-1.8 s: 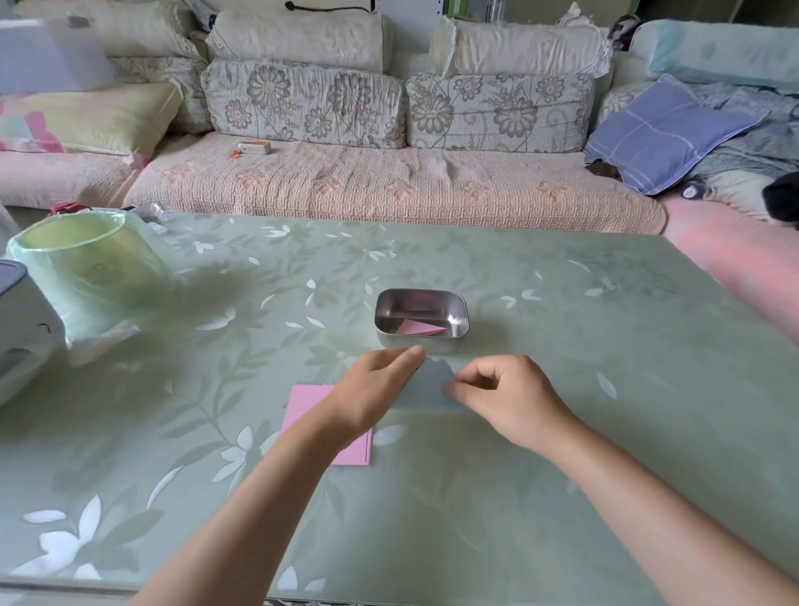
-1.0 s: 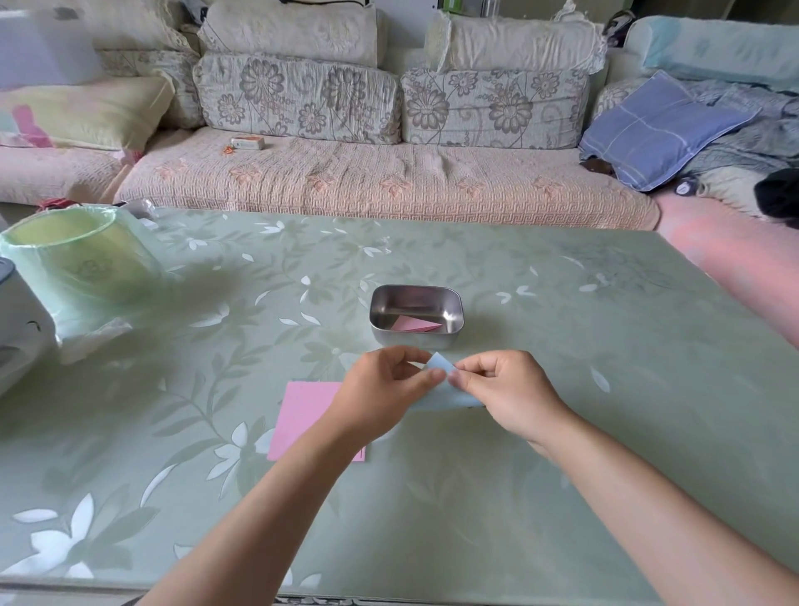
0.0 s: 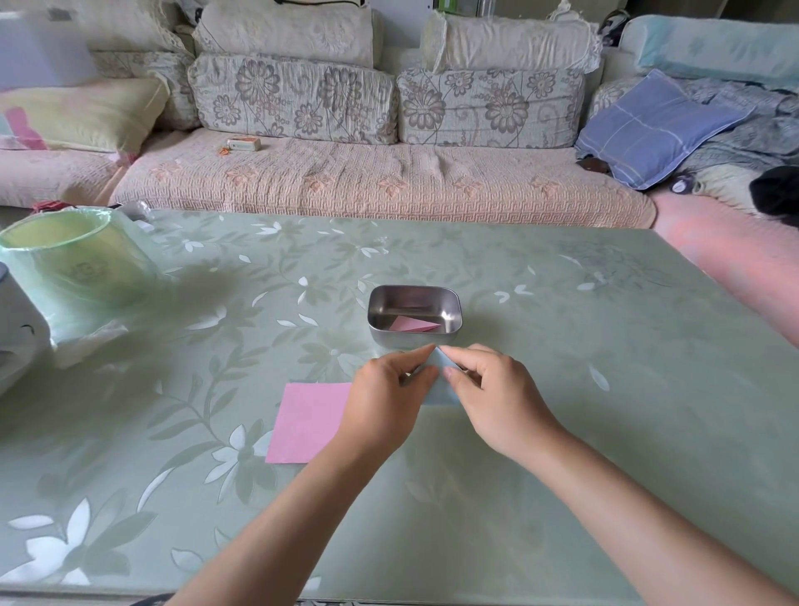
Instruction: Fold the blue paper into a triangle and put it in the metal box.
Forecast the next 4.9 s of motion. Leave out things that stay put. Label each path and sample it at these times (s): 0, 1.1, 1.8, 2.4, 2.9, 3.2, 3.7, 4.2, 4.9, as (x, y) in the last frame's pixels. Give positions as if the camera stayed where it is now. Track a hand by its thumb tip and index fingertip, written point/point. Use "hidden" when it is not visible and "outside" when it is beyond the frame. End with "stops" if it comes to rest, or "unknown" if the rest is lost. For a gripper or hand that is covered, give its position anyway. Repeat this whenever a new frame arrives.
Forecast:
light blue paper sheet: (439, 382) (443, 383) (437, 417) (435, 421) (437, 427) (434, 423) (439, 423) (437, 428) (426, 430)
left hand: (428, 367)/(430, 342) (433, 367)/(437, 342) (429, 408)/(430, 391) (438, 435)/(447, 417) (452, 481)/(440, 440) (451, 491)/(444, 439) (453, 489)/(460, 437) (426, 471)/(417, 453) (369, 466)/(370, 472)
right hand: (449, 368)/(446, 369) (453, 364)/(466, 388) (436, 391)/(438, 411) (434, 399)/(426, 388) (451, 403)/(424, 402) (439, 418)/(425, 403) (469, 440)/(447, 444) (479, 464)/(449, 443) (480, 457)/(444, 440)

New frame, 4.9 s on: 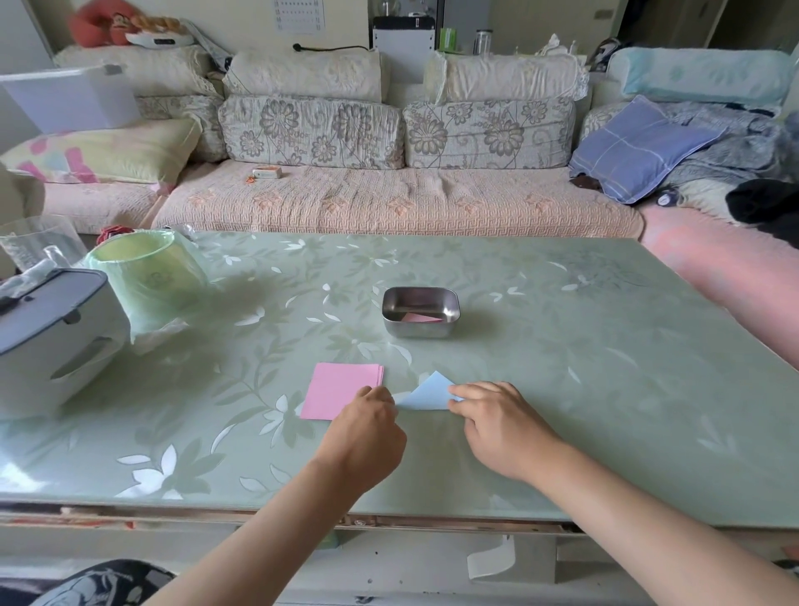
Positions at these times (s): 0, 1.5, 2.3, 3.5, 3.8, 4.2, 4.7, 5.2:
light blue paper sheet: (431, 395) (449, 395) (450, 383) (421, 365) (403, 345) (424, 357) (430, 363) (438, 358)
left hand: (386, 421)/(387, 428) (443, 412)/(451, 388) (442, 379)/(442, 377) (416, 348)/(418, 352) (392, 334)/(394, 336) (414, 344)/(416, 346) (407, 351)/(413, 353) (368, 336)/(375, 337)
right hand: (474, 415)/(445, 406) (493, 403)/(483, 397) (464, 379)/(460, 384) (458, 366)/(460, 366) (464, 356)/(467, 355) (442, 351)/(443, 355) (451, 347)/(453, 353) (468, 340)/(466, 347)

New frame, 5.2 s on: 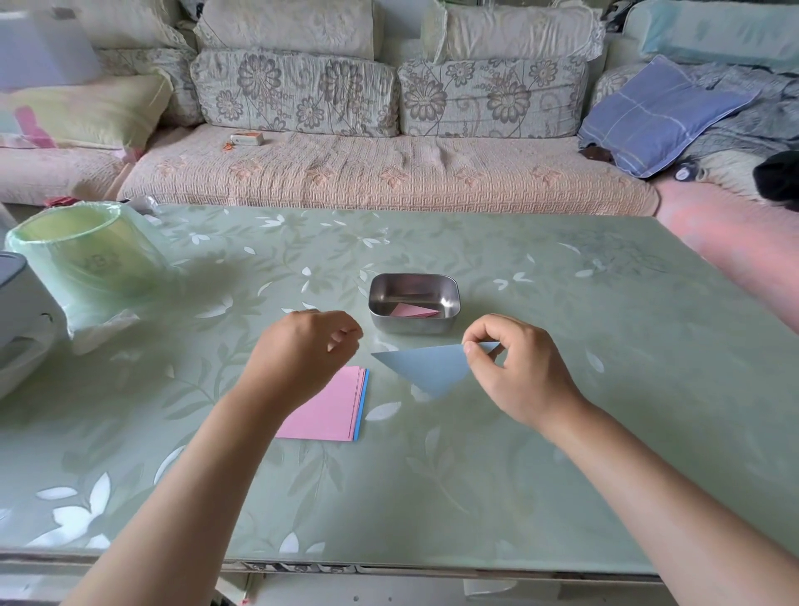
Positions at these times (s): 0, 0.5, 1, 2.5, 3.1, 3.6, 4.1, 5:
light blue paper sheet: (434, 367) (431, 380) (409, 370) (424, 350) (427, 357) (435, 368) (442, 397) (452, 409)
left hand: (349, 337)/(358, 339) (425, 367)/(423, 372) (397, 353)/(399, 359) (424, 365)/(423, 371) (427, 350)/(417, 358) (428, 356)/(424, 344) (425, 379)/(425, 382) (415, 406)/(447, 414)
right hand: (472, 346)/(470, 355) (447, 365)/(448, 366) (464, 366)/(466, 368) (438, 360)/(440, 365) (441, 360)/(449, 362) (444, 362)/(446, 368) (445, 385)/(450, 387) (439, 407)/(448, 393)

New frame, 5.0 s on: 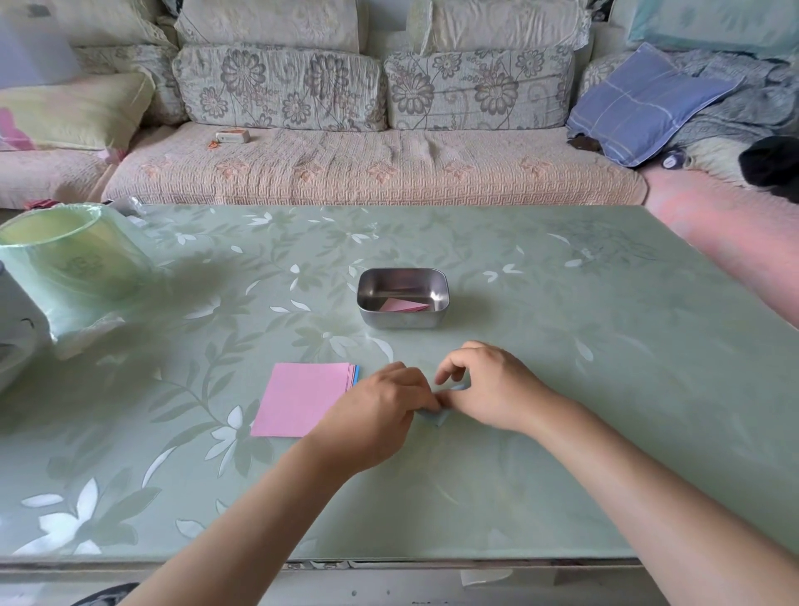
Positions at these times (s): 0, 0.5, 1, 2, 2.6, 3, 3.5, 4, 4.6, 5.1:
light blue paper sheet: (442, 402) (444, 400) (446, 399) (439, 402) (437, 403) (438, 404) (437, 402) (431, 395) (426, 376) (432, 392)
left hand: (405, 400)/(437, 408) (424, 427)/(452, 410) (441, 429)/(457, 406) (428, 442)/(445, 425) (449, 446)/(454, 418) (454, 449)/(452, 423) (449, 420)/(450, 388) (439, 421)/(440, 374) (428, 371)/(428, 367) (427, 365)/(428, 377)
right hand: (429, 400)/(438, 386) (451, 401)/(445, 383) (478, 375)/(454, 380) (458, 392)/(455, 379) (447, 404)/(449, 377) (472, 380)/(458, 379) (462, 391)/(453, 389) (449, 382)/(452, 385) (443, 355)/(442, 363) (439, 365)/(441, 373)

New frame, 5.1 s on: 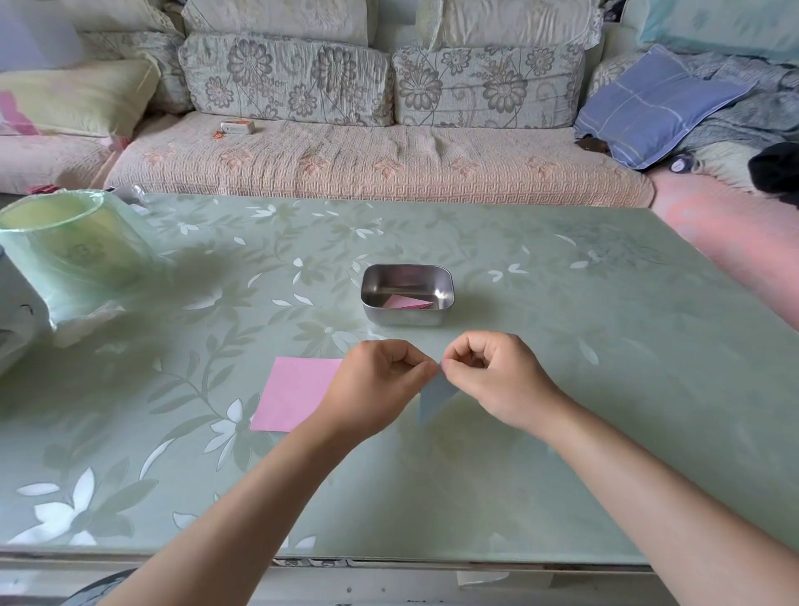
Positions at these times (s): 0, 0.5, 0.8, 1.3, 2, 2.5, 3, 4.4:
light blue paper sheet: (436, 391) (424, 379) (408, 372) (416, 394) (425, 379) (415, 368) (433, 382) (421, 372)
left hand: (431, 363)/(432, 376) (414, 358)/(418, 371) (395, 350)/(400, 361) (415, 369)/(422, 381) (369, 364)/(382, 374) (403, 343)/(410, 354) (421, 364)/(426, 374) (417, 346)/(420, 354)
right hand: (443, 363)/(445, 372) (449, 366)/(455, 375) (463, 364)/(467, 370) (435, 372)/(444, 385) (449, 360)/(457, 373) (442, 358)/(445, 369) (439, 350)/(438, 365) (432, 356)/(434, 367)

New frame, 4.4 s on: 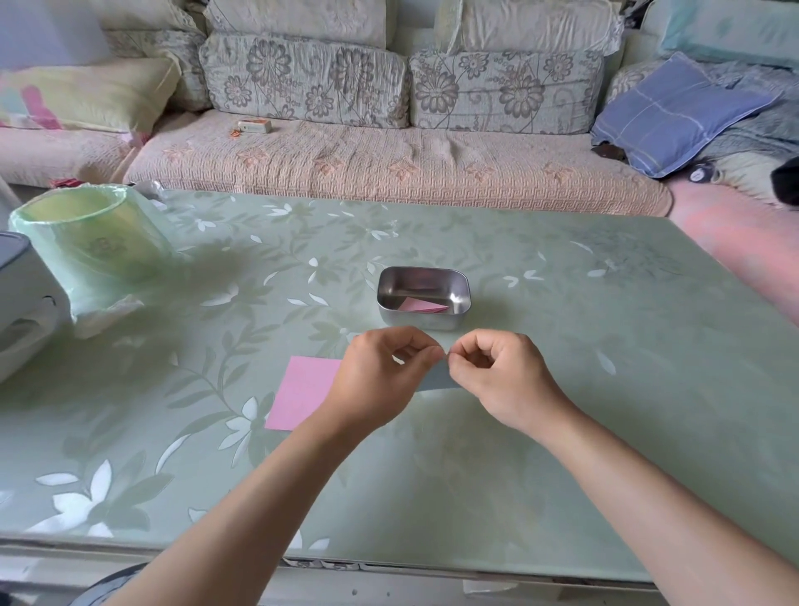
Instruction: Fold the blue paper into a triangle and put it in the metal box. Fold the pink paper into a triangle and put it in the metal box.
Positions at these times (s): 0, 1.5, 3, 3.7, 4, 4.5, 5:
light blue paper sheet: (438, 376) (426, 302) (408, 304) stops
pink square paper sheet: (305, 391) (305, 391) (305, 391) (293, 397) (290, 406) (295, 397) (314, 372)
left hand: (435, 350)/(438, 358) (390, 321)/(393, 298) (334, 384)/(324, 321) (327, 414)/(324, 346) (321, 396)/(314, 352) (304, 364)/(303, 356) (333, 339)/(324, 318)
right hand: (449, 361)/(452, 372) (430, 298)/(438, 296) (340, 370)/(346, 344) (329, 382)/(334, 355) (335, 370)/(338, 371) (341, 357)/(336, 332) (373, 345)/(371, 352)

